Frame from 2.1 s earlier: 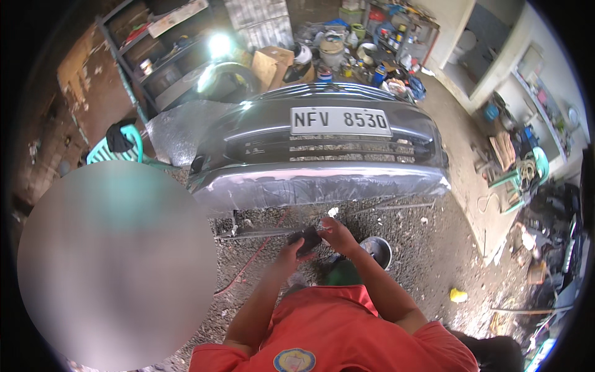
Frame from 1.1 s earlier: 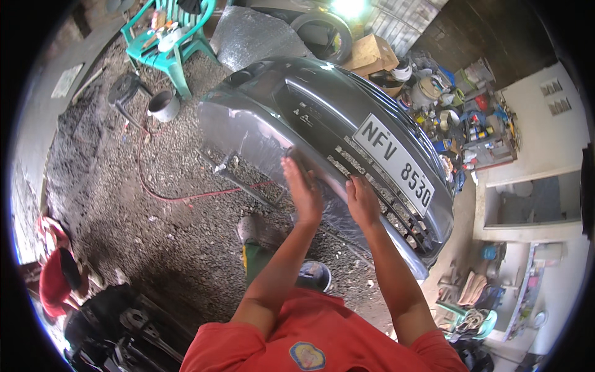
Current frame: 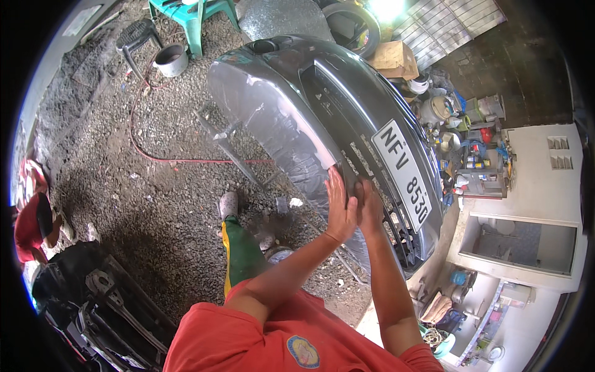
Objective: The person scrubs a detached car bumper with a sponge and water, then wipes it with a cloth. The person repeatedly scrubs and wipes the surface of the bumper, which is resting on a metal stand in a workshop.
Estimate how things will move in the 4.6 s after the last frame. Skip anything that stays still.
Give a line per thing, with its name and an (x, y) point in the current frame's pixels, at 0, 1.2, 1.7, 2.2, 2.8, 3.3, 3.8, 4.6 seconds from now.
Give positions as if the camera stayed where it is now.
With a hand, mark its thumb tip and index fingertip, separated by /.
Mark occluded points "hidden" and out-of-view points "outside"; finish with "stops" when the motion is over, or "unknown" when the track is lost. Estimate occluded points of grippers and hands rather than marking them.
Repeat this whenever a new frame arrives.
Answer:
dark sanding sponge block: (342, 177) (331, 176) (325, 166) (321, 163) (335, 182) (314, 151) (339, 178) (335, 173)
left hand: (353, 191)/(329, 164) (349, 190)/(326, 165) (345, 184)/(324, 159) (341, 180)/(320, 159) (350, 192)/(325, 171) (339, 170)/(312, 152) (352, 192)/(330, 168) (350, 188)/(329, 162)

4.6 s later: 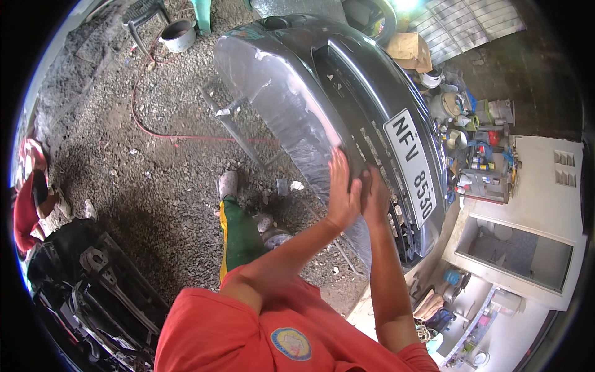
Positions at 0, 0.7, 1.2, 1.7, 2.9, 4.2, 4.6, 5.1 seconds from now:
dark sanding sponge block: (344, 159) (348, 170) (308, 101) (320, 122) (301, 90) (305, 99) (275, 77) (261, 184)
left hand: (359, 176)/(339, 147) (359, 185)/(337, 156) (330, 124)/(304, 105) (334, 132)/(310, 108) (325, 108)/(298, 90) (321, 102)/(291, 86) (297, 87)/(274, 78) (255, 176)/(264, 186)
right hand: (368, 173)/(368, 165) (367, 173)/(370, 166) (368, 172)/(369, 166) (367, 173)/(369, 167) (367, 173)/(369, 167) (364, 173)/(368, 168) (360, 171)/(365, 164) (302, 179)/(312, 166)

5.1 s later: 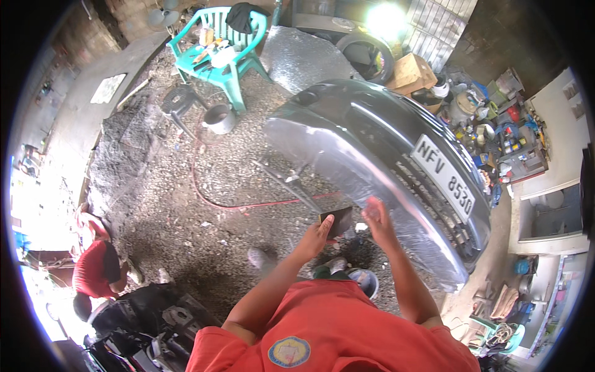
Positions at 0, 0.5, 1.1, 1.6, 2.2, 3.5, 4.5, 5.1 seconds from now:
dark sanding sponge block: (337, 221) (297, 213) (295, 184) (323, 176) (359, 165) (342, 155) (335, 146) (339, 144)
left hand: (333, 216)/(339, 224) (188, 290)/(199, 279) (118, 329)/(198, 223) (329, 181)/(328, 175) (366, 148)/(378, 148) (371, 146)/(383, 147) (371, 145)/(383, 146) unknown
right hand: (365, 211)/(370, 200) (303, 205)/(313, 202) (298, 197)/(305, 188) (307, 199)/(319, 189) (343, 150)/(362, 171) (337, 138)/(348, 159) (332, 127)/(345, 148) (333, 127)/(348, 148)

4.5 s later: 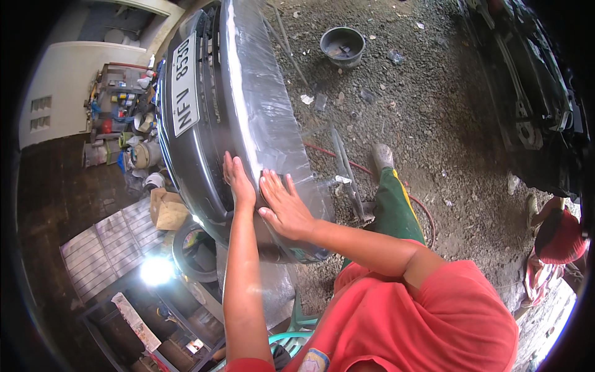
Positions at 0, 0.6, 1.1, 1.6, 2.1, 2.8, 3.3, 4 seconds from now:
dark sanding sponge block: (271, 182) (266, 181) (265, 139) (253, 101) (297, 212) (456, 168) (506, 151) (332, 83)
right hand: (259, 205)/(262, 173) (259, 205)/(259, 171) (252, 177)/(258, 143) (233, 125)/(247, 99) (300, 236)/(294, 207) (467, 165)/(469, 154) (505, 147)/(502, 148) (346, 81)/(344, 77)

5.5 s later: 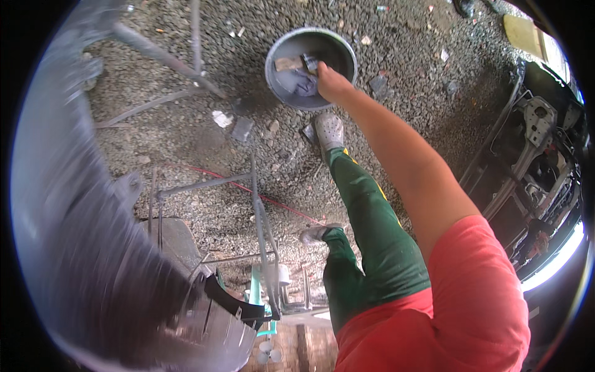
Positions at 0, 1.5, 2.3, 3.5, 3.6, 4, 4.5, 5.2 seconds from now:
dark sanding sponge block: (311, 64) (235, 350) (211, 357) (220, 355) (205, 356) (200, 356) (206, 353) (197, 356)
right hand: (322, 79)/(320, 72) (230, 355)/(230, 346) (212, 364)/(213, 352) (218, 361)/(218, 348) (208, 363)/(208, 350) (203, 365)/(204, 348) (206, 362)/(207, 347) (200, 362)/(202, 348)

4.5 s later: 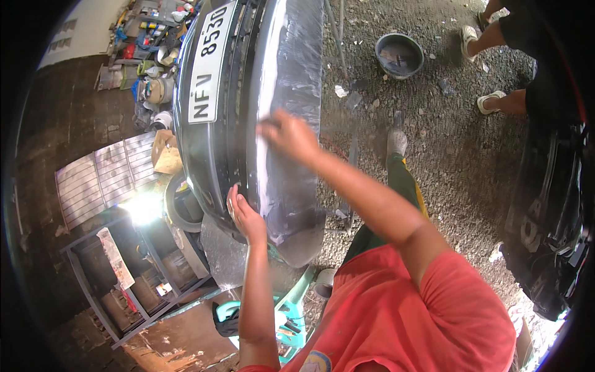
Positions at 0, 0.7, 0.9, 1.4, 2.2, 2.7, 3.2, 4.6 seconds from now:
dark sanding sponge block: (269, 125) (265, 107) (302, 128) (448, 145) (359, 115) (317, 96) (277, 93) (247, 155)
left hand: (238, 199)/(236, 190) (243, 201)/(230, 191) (271, 195)/(232, 175) (263, 88)/(220, 61) (256, 172)/(225, 153) (249, 190)/(229, 175) (241, 192)/(230, 177) (241, 195)/(230, 180)
right hand: (255, 139)/(269, 134) (261, 113)/(271, 117) (303, 113)/(306, 105) (455, 151)/(456, 143) (369, 120)/(371, 114) (330, 95)/(334, 97) (287, 108)/(281, 83) (254, 171)/(238, 135)

